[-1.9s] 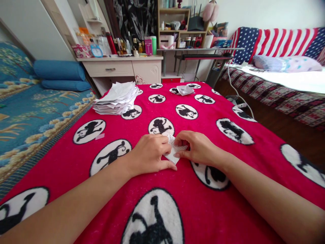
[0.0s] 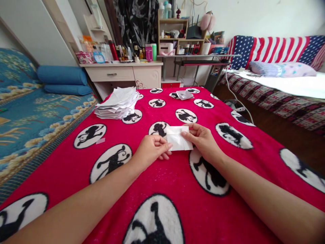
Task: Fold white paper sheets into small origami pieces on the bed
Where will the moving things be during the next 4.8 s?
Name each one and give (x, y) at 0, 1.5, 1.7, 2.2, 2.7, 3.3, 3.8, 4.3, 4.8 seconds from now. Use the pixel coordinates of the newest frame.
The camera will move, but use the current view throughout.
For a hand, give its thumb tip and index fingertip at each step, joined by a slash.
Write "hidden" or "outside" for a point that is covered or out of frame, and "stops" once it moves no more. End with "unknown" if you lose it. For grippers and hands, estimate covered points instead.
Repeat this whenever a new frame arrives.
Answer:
white paper origami boat: (179, 138) (173, 142) (174, 144) (175, 149) (175, 150) (175, 148) (177, 138) (168, 116) (168, 116)
left hand: (174, 145)/(169, 149) (168, 141)/(168, 136) (171, 142)/(171, 137) (170, 149)/(173, 150) (169, 153)/(173, 154) (171, 157)/(173, 152) (175, 147)/(176, 141) (168, 115)/(165, 115) (169, 119)/(168, 120)
right hand: (181, 133)/(180, 130) (178, 139)/(174, 137) (180, 140)/(175, 139) (187, 145)/(178, 147) (184, 148)/(179, 150) (178, 148)/(173, 142) (179, 135)/(177, 132) (176, 109)/(175, 115) (170, 118)/(173, 123)

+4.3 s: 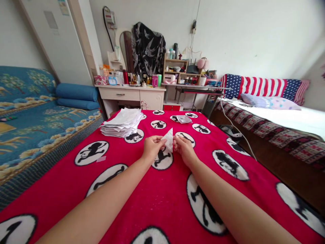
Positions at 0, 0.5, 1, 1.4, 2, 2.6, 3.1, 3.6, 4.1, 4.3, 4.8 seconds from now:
white paper origami boat: (169, 140) (168, 140) (166, 142) (170, 142) (169, 139) (166, 141) (165, 142) (167, 145) (166, 151) (166, 150) (170, 147)
left hand: (168, 139)/(166, 138) (169, 142)/(168, 143) (164, 139)/(164, 145) (169, 143)/(169, 142) (167, 142)/(167, 142) (168, 140)/(168, 141) (167, 140)/(167, 142) (166, 146)/(167, 141) (163, 147)/(167, 141) (164, 146)/(166, 140) (165, 148)/(171, 150)
right hand: (176, 135)/(174, 139) (170, 143)/(172, 147) (170, 141)/(170, 148) (171, 142)/(173, 138) (170, 141)/(172, 138) (167, 143)/(167, 141) (167, 143)/(168, 140) (171, 144)/(171, 145) (170, 148)/(167, 145) (172, 148)/(170, 146) (175, 145)/(176, 148)

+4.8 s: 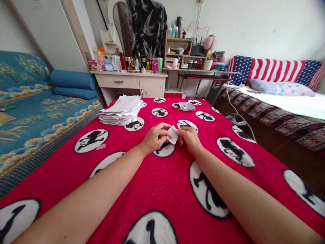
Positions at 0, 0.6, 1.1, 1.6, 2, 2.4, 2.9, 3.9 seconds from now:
white paper origami boat: (173, 134) (168, 132) (171, 139) (174, 130) (167, 132) (168, 134) (168, 134) (165, 133)
left hand: (166, 135)/(174, 137) (169, 132)/(168, 131) (174, 136)/(172, 134) (175, 136)/(173, 132) (164, 129)/(167, 129) (167, 129)/(170, 128) (169, 130)/(173, 128) (156, 127)/(160, 125)
right hand: (178, 133)/(179, 135) (173, 128)/(173, 134) (170, 131)/(173, 137) (178, 125)/(177, 132) (169, 131)/(170, 128) (172, 131)/(170, 131) (171, 132)/(171, 132) (177, 129)/(176, 130)

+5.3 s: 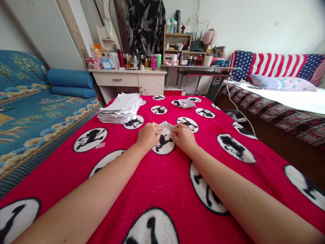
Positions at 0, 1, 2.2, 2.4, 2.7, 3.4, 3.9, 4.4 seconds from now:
right hand: (174, 133)/(172, 135) (173, 134)/(168, 130) (175, 128)/(174, 129) (176, 126)/(175, 128) (173, 128)/(172, 129) (170, 132)/(170, 129) (172, 129)/(172, 128) (177, 128)/(175, 126)

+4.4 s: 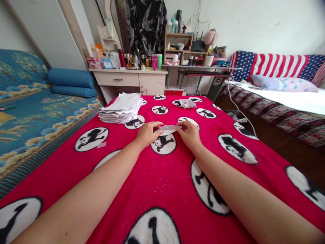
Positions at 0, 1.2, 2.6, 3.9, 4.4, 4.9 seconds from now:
white paper origami boat: (168, 129) (186, 98) (184, 104) stops
left hand: (163, 132)/(164, 123) (161, 123)/(161, 121) (159, 126)/(161, 122) (143, 117)/(146, 112) (124, 116)/(124, 114) (123, 114)/(121, 114)
right hand: (179, 128)/(177, 126) (187, 113)/(190, 106) (186, 109)/(189, 107) (166, 129)/(171, 122) stops

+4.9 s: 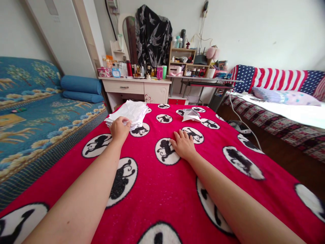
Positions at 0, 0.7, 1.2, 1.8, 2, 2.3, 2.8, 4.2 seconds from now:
white printed paper sheet: (131, 112) (142, 114) (172, 140) (170, 154) (170, 153) (167, 166) (166, 166) (163, 157)
left hand: (130, 122)/(128, 121) (154, 125)/(155, 125) (188, 167)/(192, 160) (161, 152)/(160, 142) (159, 152)/(159, 146) (151, 154)/(157, 158) (154, 152)/(159, 159) (152, 142)/(145, 131)
right hand: (171, 139)/(174, 132) (180, 130)/(180, 127) (180, 138)/(180, 132) (178, 148)/(178, 142) (177, 150)/(178, 146) (182, 156)/(178, 159) (178, 156)/(173, 154) (179, 153)/(175, 142)

